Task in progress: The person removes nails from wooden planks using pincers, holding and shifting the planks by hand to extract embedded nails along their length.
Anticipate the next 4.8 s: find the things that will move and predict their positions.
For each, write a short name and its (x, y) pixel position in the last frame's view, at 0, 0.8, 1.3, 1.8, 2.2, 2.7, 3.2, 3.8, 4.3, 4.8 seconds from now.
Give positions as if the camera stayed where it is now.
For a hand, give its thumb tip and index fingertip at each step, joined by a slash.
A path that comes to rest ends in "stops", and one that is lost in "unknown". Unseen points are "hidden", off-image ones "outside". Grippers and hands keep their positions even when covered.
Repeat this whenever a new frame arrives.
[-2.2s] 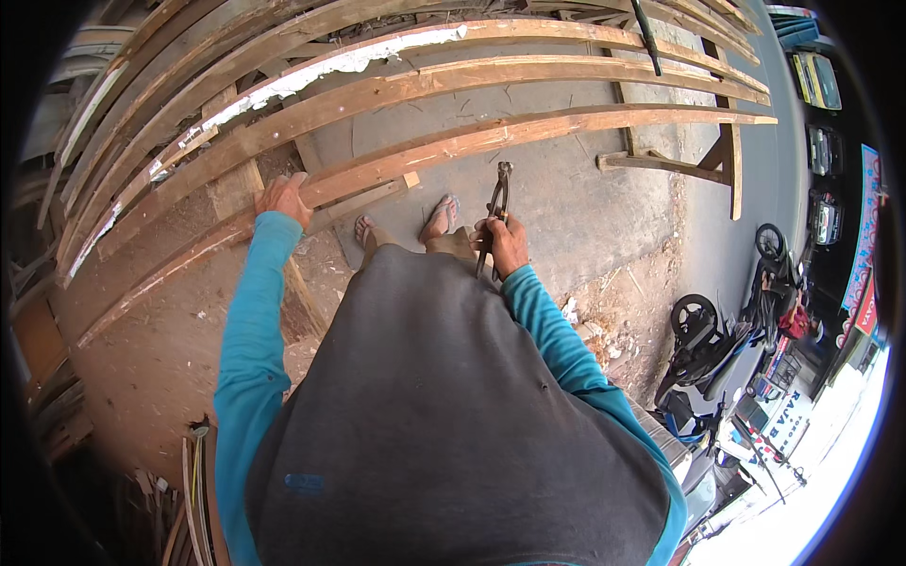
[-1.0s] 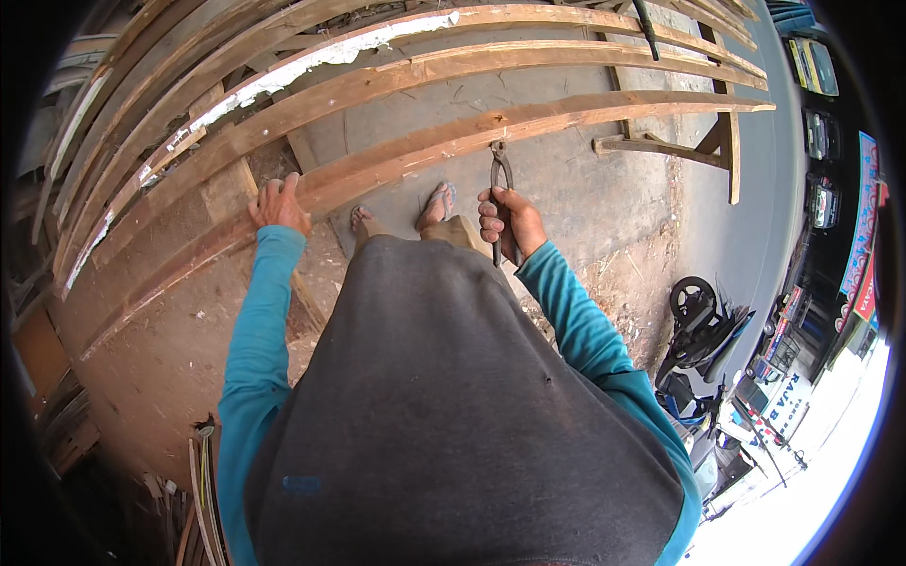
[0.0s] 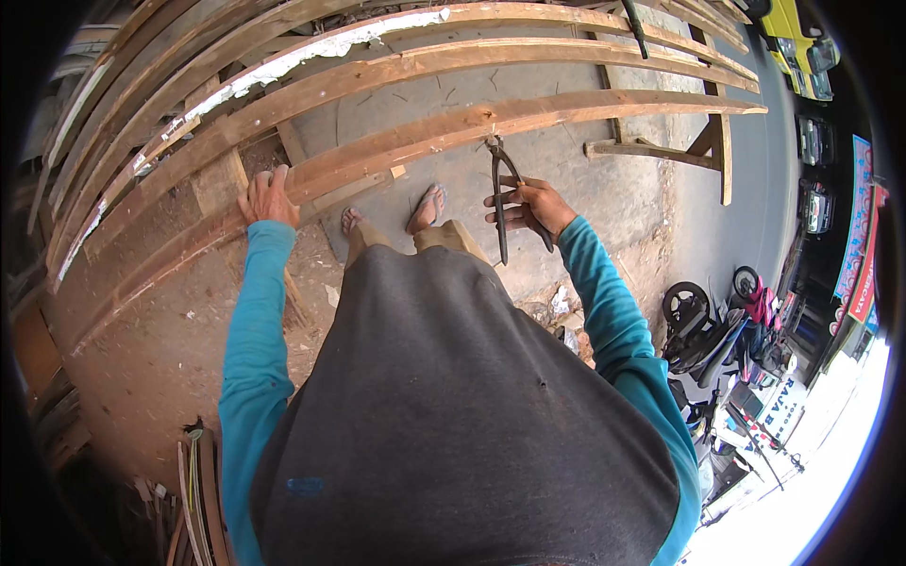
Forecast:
metal pincers: (510, 187) (455, 179) (487, 229) (494, 199) (491, 220) (437, 201) (395, 219) (392, 227) (373, 240) (372, 236)
long reddish-brown wooden plank: (425, 136) (440, 124) (466, 116) (419, 127) (403, 138) (365, 148) (343, 156) (378, 151) (371, 157) (368, 157)
left hand: (291, 205)/(285, 167) (281, 204)/(278, 167) (390, 149)/(383, 119) (284, 198)/(279, 146) (292, 202)/(285, 176) (282, 199)/(271, 173) (298, 192)/(290, 169) (299, 200)/(291, 168) stops
right hand: (517, 198)/(499, 180) (449, 190)/(447, 192) (482, 243)/(473, 236) (492, 217)/(481, 203) (489, 237)/(483, 223) (443, 229)/(435, 204) (406, 245)/(394, 222) (403, 254)/(389, 237) (384, 258)/(373, 241) (383, 253)/(371, 237)

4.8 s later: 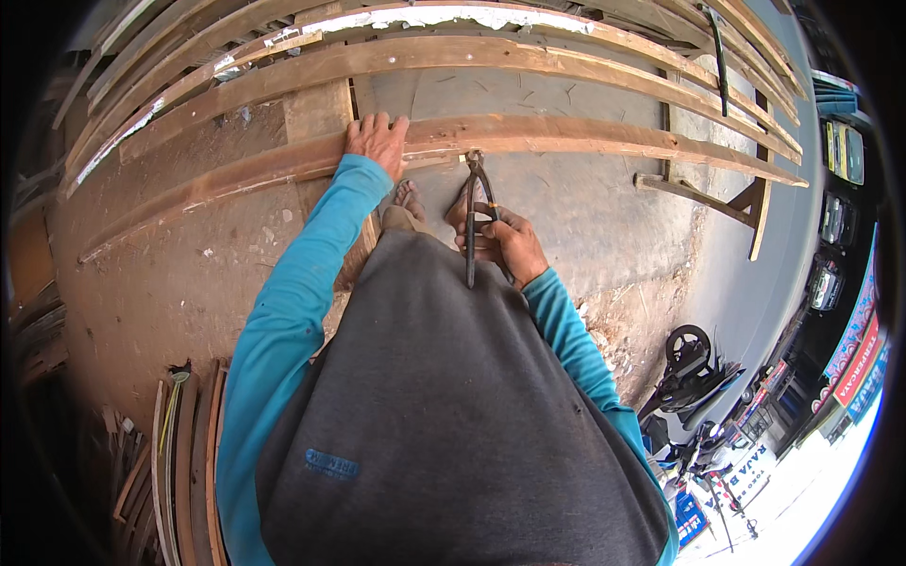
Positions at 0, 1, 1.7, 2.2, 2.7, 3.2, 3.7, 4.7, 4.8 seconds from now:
metal pincers: (480, 209) (502, 181) (500, 208) (497, 204) (495, 208) (465, 208) (489, 201) (463, 193) (477, 188)
right hand: (490, 229)/(475, 211) (513, 204)/(517, 205) (500, 218)/(492, 218) (499, 216)/(495, 218) (500, 231)/(489, 205) (467, 226)/(460, 220) (485, 219)/(489, 213) (470, 208)/(471, 207) (488, 205)/(492, 202)

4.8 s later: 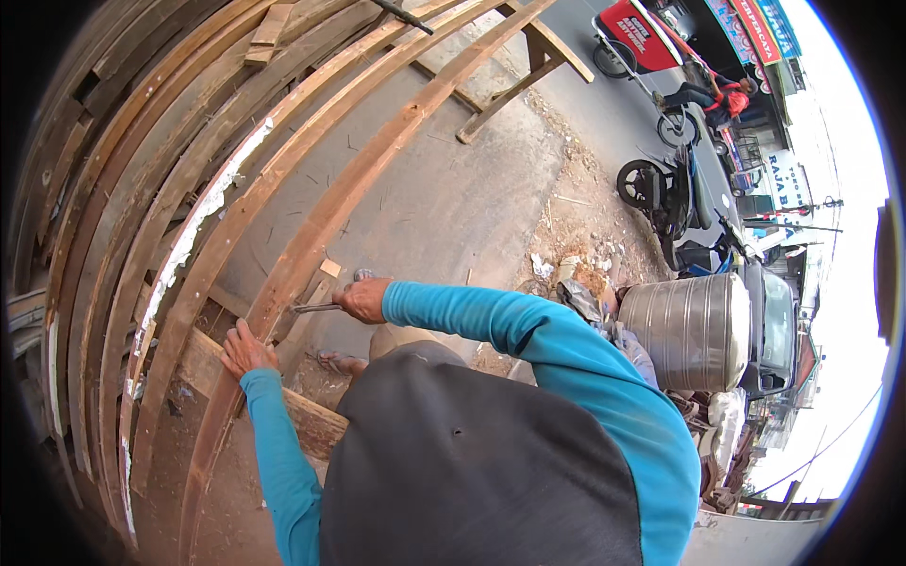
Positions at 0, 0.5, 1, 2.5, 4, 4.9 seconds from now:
metal pincers: (328, 307) (347, 328) (322, 339) (324, 337) (329, 305) (355, 298)
left hand: (266, 350)/(242, 323) (271, 344)/(250, 326) (256, 334)/(247, 325) (267, 340)/(251, 327) stops
right hand: (347, 309)/(348, 303) (356, 340)/(350, 339) (331, 347)/(324, 339) (343, 349)/(322, 337) (344, 315)/(345, 311) (367, 306)/(359, 301)

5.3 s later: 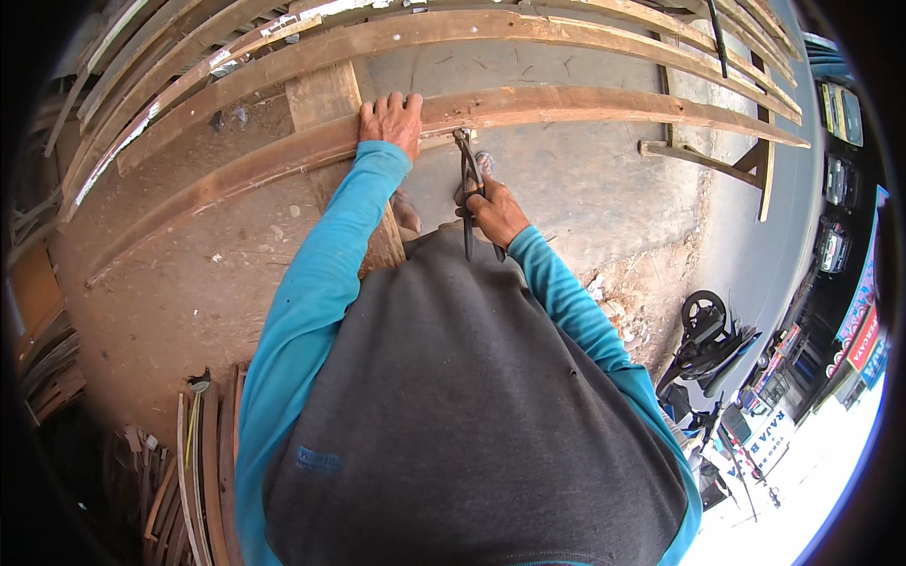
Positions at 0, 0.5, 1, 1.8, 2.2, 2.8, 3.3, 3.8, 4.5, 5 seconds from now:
metal pincers: (473, 184) (474, 185) (495, 175) (474, 183) (527, 158) (542, 178) (549, 173) (518, 167) (518, 150) (540, 169)
left hand: (410, 132)/(413, 109) (413, 122)/(418, 107) (408, 122)/(413, 110) (406, 132)/(411, 111) (400, 135)/(406, 101) (402, 137)/(405, 102) (403, 135)/(406, 108) (405, 138)/(408, 103) (397, 132)/(396, 98) (405, 135)/(404, 101)
right hand: (470, 200)/(467, 196) (463, 196)/(466, 192) (494, 192)/(492, 179) (466, 201)/(468, 197) (541, 163)/(534, 152) (552, 198)/(536, 170) (563, 189)/(540, 166) (507, 164)/(497, 168) (512, 161)/(496, 152) (542, 180)/(522, 170)

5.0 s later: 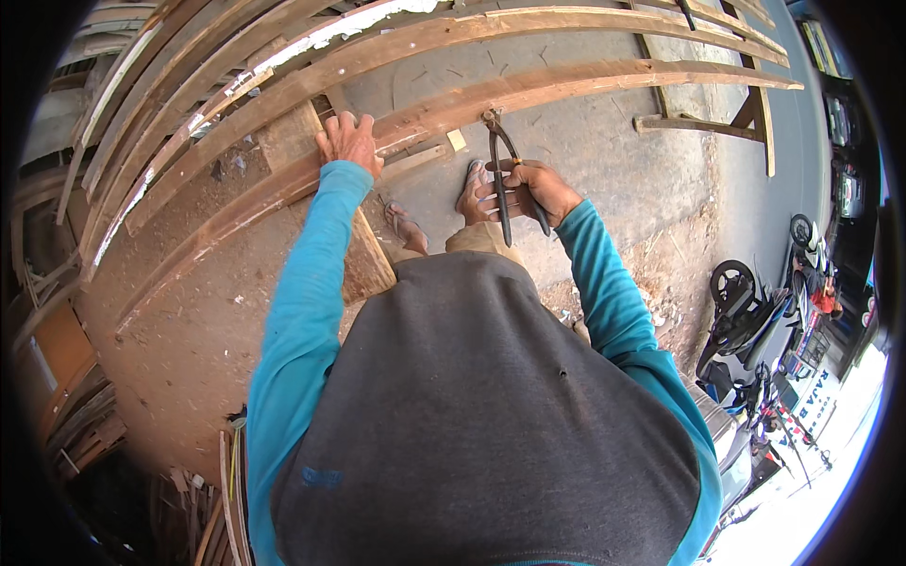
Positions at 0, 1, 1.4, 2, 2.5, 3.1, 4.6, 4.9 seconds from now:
metal pincers: (507, 166) (524, 166) (512, 164) (496, 184) (528, 164) (464, 177) (532, 172) (565, 154)
right hand: (510, 176)/(490, 171) (538, 180)/(513, 166) (507, 172)/(489, 171) (502, 200)/(491, 183) (535, 166)/(506, 159) (461, 190)/(454, 170) (529, 180)/(518, 175) (576, 162)/(557, 151)

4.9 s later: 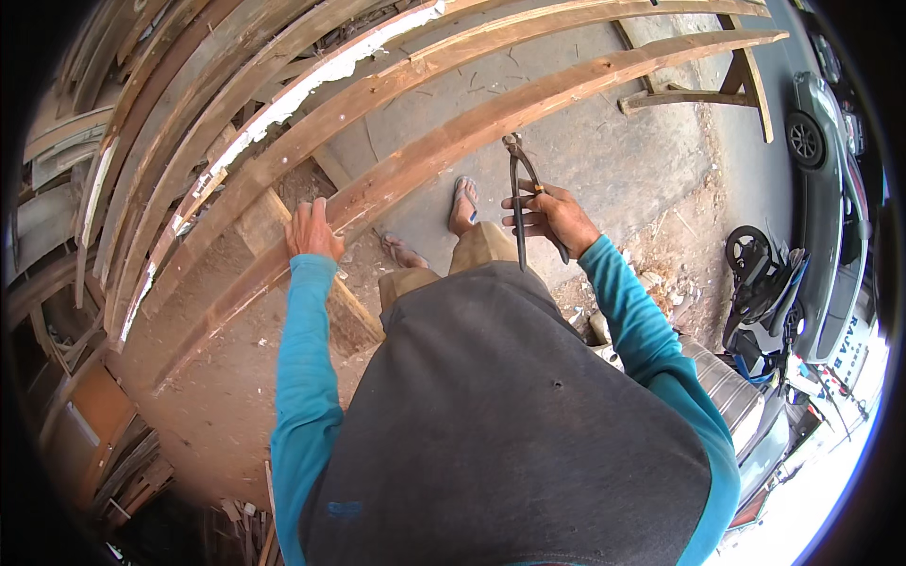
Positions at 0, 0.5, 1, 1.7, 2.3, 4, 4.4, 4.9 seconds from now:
metal pincers: (525, 191) (537, 178) (505, 191) (542, 179) (519, 193) (544, 162) (618, 154) (630, 133)
long reddish-brown wooden plank: (418, 160) (412, 167) (407, 163) (417, 167) (408, 153) (506, 99) (542, 72) (517, 77)
left hand: (337, 235)/(324, 204) (337, 242)/(320, 207) (333, 232)/(321, 201) (335, 242)/(321, 207) (321, 233)/(312, 203) (429, 142)/(410, 132) (479, 129)/(452, 96) (465, 131)/(441, 108)
right hand: (536, 201)/(518, 187) (540, 179)/(514, 181) (504, 207)/(494, 195) (541, 178)/(521, 180) (523, 199)/(505, 189) (541, 177)/(528, 177) (612, 167)/(603, 161) (631, 147)/(619, 133)

